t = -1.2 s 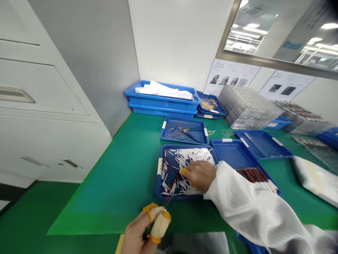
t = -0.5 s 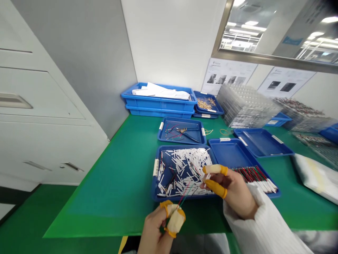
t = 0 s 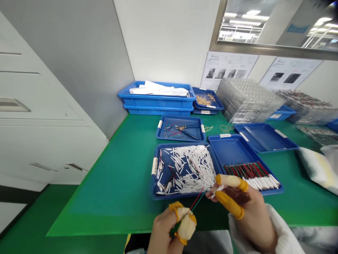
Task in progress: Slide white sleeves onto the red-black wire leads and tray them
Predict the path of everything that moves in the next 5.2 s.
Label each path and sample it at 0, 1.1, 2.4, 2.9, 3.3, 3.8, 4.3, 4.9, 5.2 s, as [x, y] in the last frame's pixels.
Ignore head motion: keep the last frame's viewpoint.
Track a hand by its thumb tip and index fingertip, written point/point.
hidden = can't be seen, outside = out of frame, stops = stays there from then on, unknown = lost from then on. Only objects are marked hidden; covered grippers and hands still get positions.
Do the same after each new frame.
red-black wire lead: [196, 202] [203, 211] [206, 207] [206, 208] [209, 210] [208, 208] [204, 206] [222, 211] [229, 211]
white sleeve: [210, 193] [216, 204] [201, 216] [208, 210] [209, 214] [207, 211] [205, 211] [225, 217] [225, 216]
white sleeve: [220, 188] [226, 199] [230, 191] [228, 191] [222, 196] [205, 211] [202, 210] [218, 216] [223, 217]
left hand: [187, 222]/[187, 236] [194, 231]/[197, 244] [198, 226]/[201, 239] [199, 227]/[202, 236] [202, 226]/[201, 242] [207, 224]/[209, 236] [206, 221]/[211, 229] [219, 226]/[215, 199] [215, 223]/[228, 215]
right hand: [215, 195]/[217, 190] [221, 210]/[224, 203] [230, 194]/[229, 190] [229, 196]/[225, 184] [226, 200]/[222, 189] [225, 213]/[229, 172] [219, 205]/[221, 189] [224, 204]/[221, 202] [238, 199]/[241, 207]

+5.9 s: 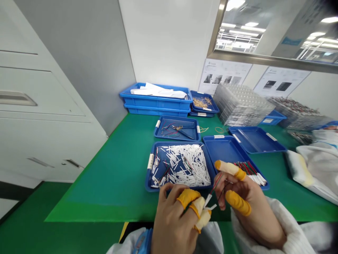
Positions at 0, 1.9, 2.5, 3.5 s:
red-black wire lead: hidden [167, 174] [167, 174] [178, 179]
right hand: [230, 197]/[218, 184] [258, 166]/[256, 157] [182, 175]/[179, 177] [187, 172]/[189, 156]

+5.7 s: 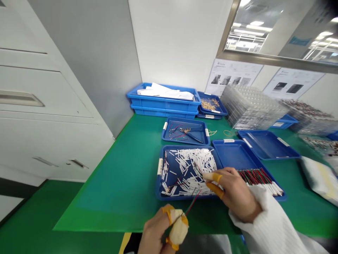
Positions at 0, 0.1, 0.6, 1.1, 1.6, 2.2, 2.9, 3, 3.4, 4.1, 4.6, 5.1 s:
red-black wire lead: hidden [188, 203] [188, 204] [198, 201] [208, 203] [208, 205] [209, 204] [209, 205] [212, 206] [216, 211] [216, 212] [224, 209]
white sleeve: hidden hidden hidden [212, 176] [223, 186] [222, 189] [210, 203] [209, 207] [211, 210] [214, 215] [215, 215] [225, 214]
white sleeve: hidden hidden hidden hidden [228, 182] [227, 184] [229, 185] [231, 182] [226, 190] [230, 194] [222, 202] [223, 210]
right hand: [211, 182]/[208, 182] [211, 182]/[210, 186] [210, 182]/[209, 188] [215, 182]/[211, 172] [226, 187]/[227, 179] [225, 189]/[226, 181] [228, 193]/[227, 182] [232, 187]/[230, 177] [228, 190]/[227, 182] [236, 195]/[236, 183] [226, 210]/[221, 193] [231, 202]/[231, 205]

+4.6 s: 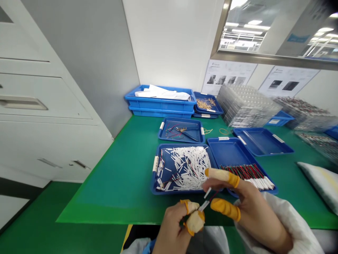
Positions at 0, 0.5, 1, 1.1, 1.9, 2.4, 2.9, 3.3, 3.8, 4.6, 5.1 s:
red-black wire lead: [205, 204] [209, 199] [225, 200] [223, 201] [234, 212] hidden hidden hidden hidden hidden hidden
red-black wire lead: hidden hidden hidden hidden hidden hidden hidden hidden hidden [183, 167] [188, 189]
white sleeve: [204, 206] [209, 203] [222, 203] [220, 203] [233, 215] hidden hidden hidden hidden hidden hidden
white sleeve: [208, 193] [207, 199] [218, 201] [215, 202] [231, 214] hidden hidden hidden hidden hidden hidden
left hand: [200, 216]/[201, 230] [204, 213]/[204, 192] [210, 216]/[210, 196] [211, 217]/[209, 192] [223, 222]/[230, 238] unknown
right hand: [211, 200]/[206, 184] [215, 192]/[215, 195] [234, 187]/[233, 182] [233, 188]/[233, 182] [239, 199]/[245, 220] [273, 166]/[271, 156] [263, 163]/[259, 152] [213, 176]/[207, 171] [172, 176]/[170, 180] [198, 172]/[191, 167] [191, 185]/[189, 186]

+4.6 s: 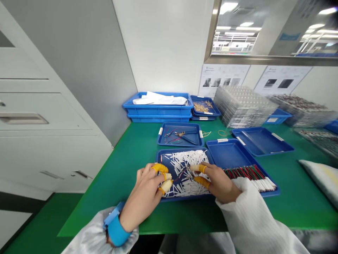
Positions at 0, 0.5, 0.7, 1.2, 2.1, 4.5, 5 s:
red-black wire lead: [182, 173] [187, 196] [188, 194] [197, 208] [192, 207] hidden [190, 196]
left hand: [159, 185]/[171, 181] [181, 207]/[190, 209] [179, 203]/[189, 204] [192, 220]/[198, 224] [181, 226]/[189, 227] unknown
right hand: [197, 177]/[191, 172] [190, 192]/[189, 192] [194, 189]/[191, 186] [199, 198]/[201, 201] [246, 178]/[244, 183] [203, 168]/[198, 164] [201, 180]/[198, 173]

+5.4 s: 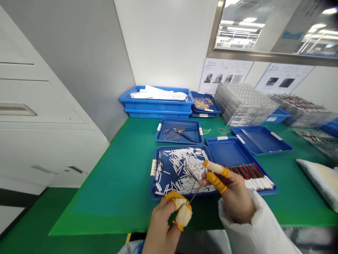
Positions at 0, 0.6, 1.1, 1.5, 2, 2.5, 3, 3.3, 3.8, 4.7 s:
red-black wire lead: [193, 195] [196, 197] [197, 201] [201, 204] [201, 204] [208, 210] [209, 212] [208, 211] [208, 213] [239, 249]
white sleeve: [204, 176] [207, 181] [205, 191] [201, 204] [201, 205] [206, 213] [208, 214] [208, 212] [208, 213] outside
white sleeve: hidden hidden [214, 185] [215, 187] [212, 191] [211, 194] [213, 194] [209, 195] [202, 213] [228, 251]
left hand: [181, 214]/[190, 210] [186, 215]/[190, 209] [187, 215]/[191, 216] [190, 219]/[194, 216] [191, 218]/[193, 212] [189, 228]/[193, 214] [189, 230]/[195, 215] [195, 225]/[200, 218] [202, 221]/[207, 224] outside/[220, 233]
right hand: [208, 175]/[206, 168] [210, 180]/[211, 173] [207, 190]/[208, 188] [220, 182]/[213, 174] [217, 190]/[205, 180] [221, 196]/[200, 182] [220, 196]/[204, 190] [218, 206]/[206, 192] [213, 225]/[211, 191] [248, 226]/[251, 218]

